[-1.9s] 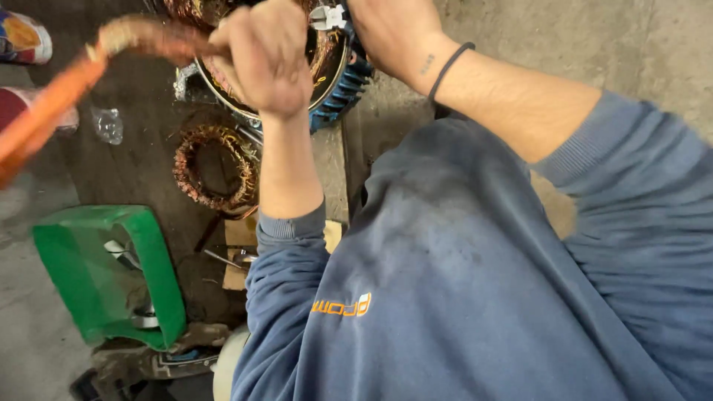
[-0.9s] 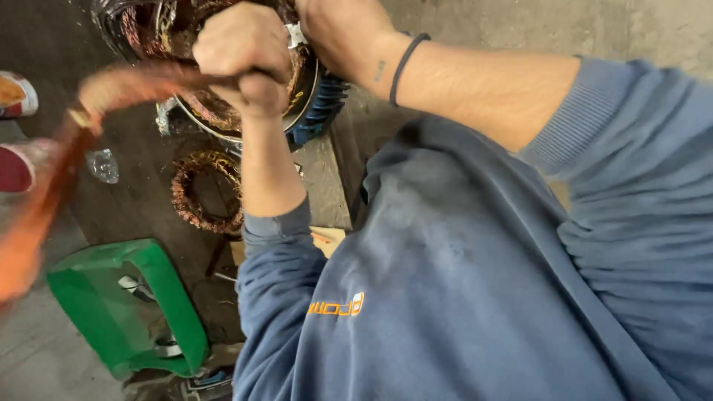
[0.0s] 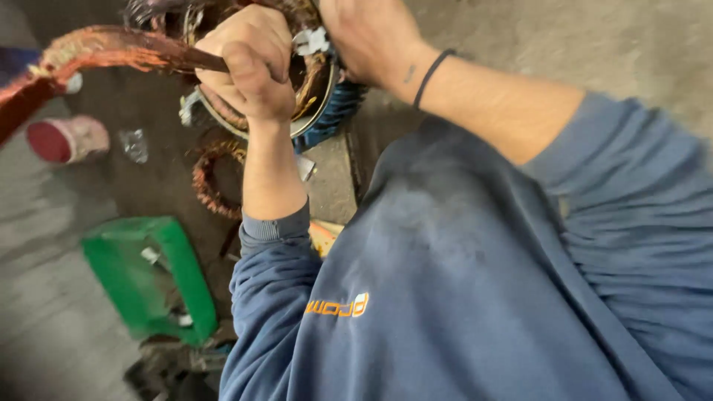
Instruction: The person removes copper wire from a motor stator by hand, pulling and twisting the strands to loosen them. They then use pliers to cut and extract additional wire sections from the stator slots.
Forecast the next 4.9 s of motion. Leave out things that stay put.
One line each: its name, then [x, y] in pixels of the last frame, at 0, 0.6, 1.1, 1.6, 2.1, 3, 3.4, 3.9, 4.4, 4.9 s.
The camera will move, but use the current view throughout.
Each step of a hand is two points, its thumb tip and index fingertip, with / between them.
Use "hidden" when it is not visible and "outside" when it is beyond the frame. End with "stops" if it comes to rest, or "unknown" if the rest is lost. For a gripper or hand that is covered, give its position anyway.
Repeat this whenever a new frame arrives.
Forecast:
copper wire bundle: [84, 47] [67, 64] [80, 73] [96, 121] [136, 272] [273, 242] [275, 217] [275, 211] [272, 225] [263, 232]
red and blue cutting pliers: [320, 42] [318, 39] [325, 42] [332, 34] [468, 107] [433, 76] [432, 87] [446, 81] [453, 71] [452, 25]
left hand: [199, 75]/[261, 81] [197, 71]/[254, 82] [206, 102]/[265, 92] [164, 162]/[242, 110] [176, 293]/[198, 280] [262, 239]/[272, 234] [252, 219]/[259, 210] [254, 217]/[264, 218] [252, 221]/[254, 230] [185, 209]/[216, 220]
right hand: [335, 34]/[341, 15] [339, 40]/[346, 31] [347, 42]/[358, 39] [350, 46]/[349, 36] [458, 115]/[446, 106] [445, 98]/[436, 84] [445, 112]/[439, 95] [460, 108]/[450, 93] [471, 103]/[455, 86] [471, 60]/[445, 30]

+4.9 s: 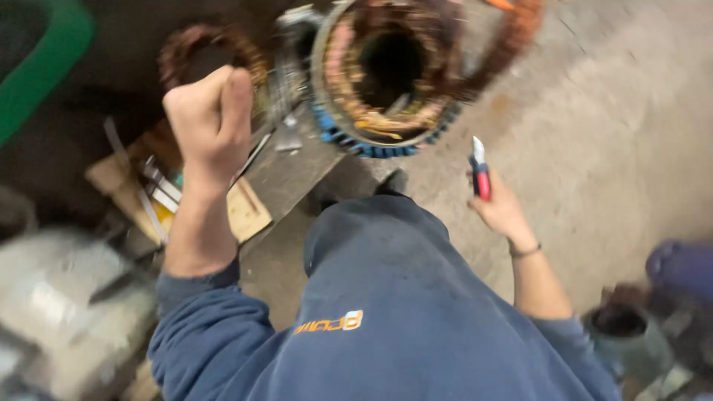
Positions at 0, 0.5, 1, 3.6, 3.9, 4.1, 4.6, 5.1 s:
copper wire bundle: [513, 39] [513, 39] [357, 9] outside [392, 4] [439, 36] [434, 2] outside
red and blue cutting pliers: [480, 173] [475, 127] [465, 122] [452, 103] [451, 102] [451, 102] [449, 113] [457, 108]
left hand: [248, 66]/[242, 100] [538, 53]/outside [421, 61]/[421, 94] [429, 56]/[417, 98] [422, 72]/[423, 104] [454, 76]/[440, 94] [478, 64]/[440, 88] [450, 69]/[422, 97]
right hand: [471, 199]/[473, 169] [486, 156]/[497, 110] [486, 144]/[499, 95] [462, 126]/[475, 103] [472, 116]/[476, 89] [456, 126]/[478, 100] [461, 129]/[480, 103] [461, 127]/[474, 106]

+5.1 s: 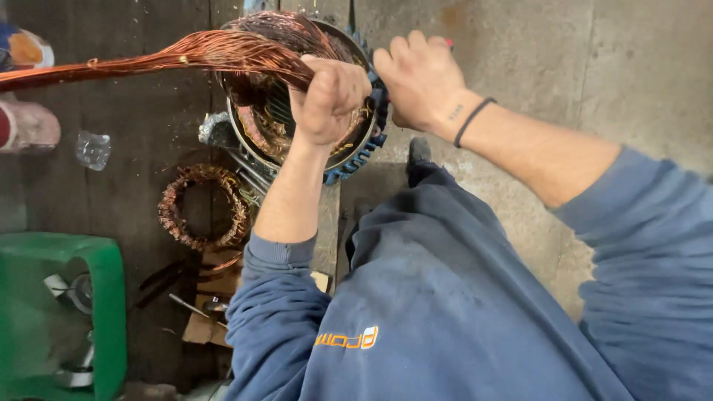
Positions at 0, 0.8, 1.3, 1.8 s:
copper wire bundle: [212, 51] [198, 88] [253, 66] [186, 68]
left hand: [317, 86]/[330, 115] [292, 107]/[319, 128] [296, 70]/[316, 104] [273, 103]/[305, 130]
right hand: [399, 95]/[392, 71] [398, 80]/[392, 50] [397, 94]/[389, 69] [397, 94]/[388, 75]

